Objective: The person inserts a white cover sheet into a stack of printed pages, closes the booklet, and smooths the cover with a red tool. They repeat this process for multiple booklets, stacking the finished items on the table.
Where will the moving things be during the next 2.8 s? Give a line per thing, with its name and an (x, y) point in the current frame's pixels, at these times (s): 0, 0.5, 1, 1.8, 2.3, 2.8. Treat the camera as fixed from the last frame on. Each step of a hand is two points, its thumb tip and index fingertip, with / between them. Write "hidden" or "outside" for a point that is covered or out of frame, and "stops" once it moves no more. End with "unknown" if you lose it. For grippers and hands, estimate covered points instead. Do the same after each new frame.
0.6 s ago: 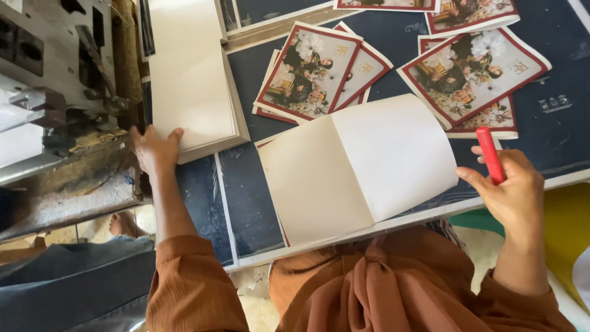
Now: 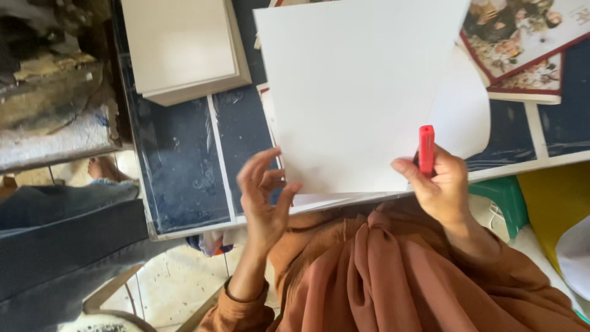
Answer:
red smoothing tool: (427, 149) (385, 150) (368, 156) (456, 152) (337, 193) (336, 188)
white sheet: (360, 97) (326, 126) (312, 132) (322, 134) hidden hidden
booklet with red-bordered photo cover: (452, 115) (452, 115) (452, 115) (384, 127) (324, 131) (320, 132)
left hand: (297, 183)/(269, 157) (294, 187)/(291, 170) (294, 192)/(291, 171) (294, 196)/(293, 156) (303, 191)/(285, 154) (302, 201)/(276, 139)
right hand: (394, 163)/(403, 163) (371, 162)/(386, 140) (371, 165)/(381, 139) (477, 164)/(431, 148) (335, 207)/(327, 171) (338, 187)/(321, 163)

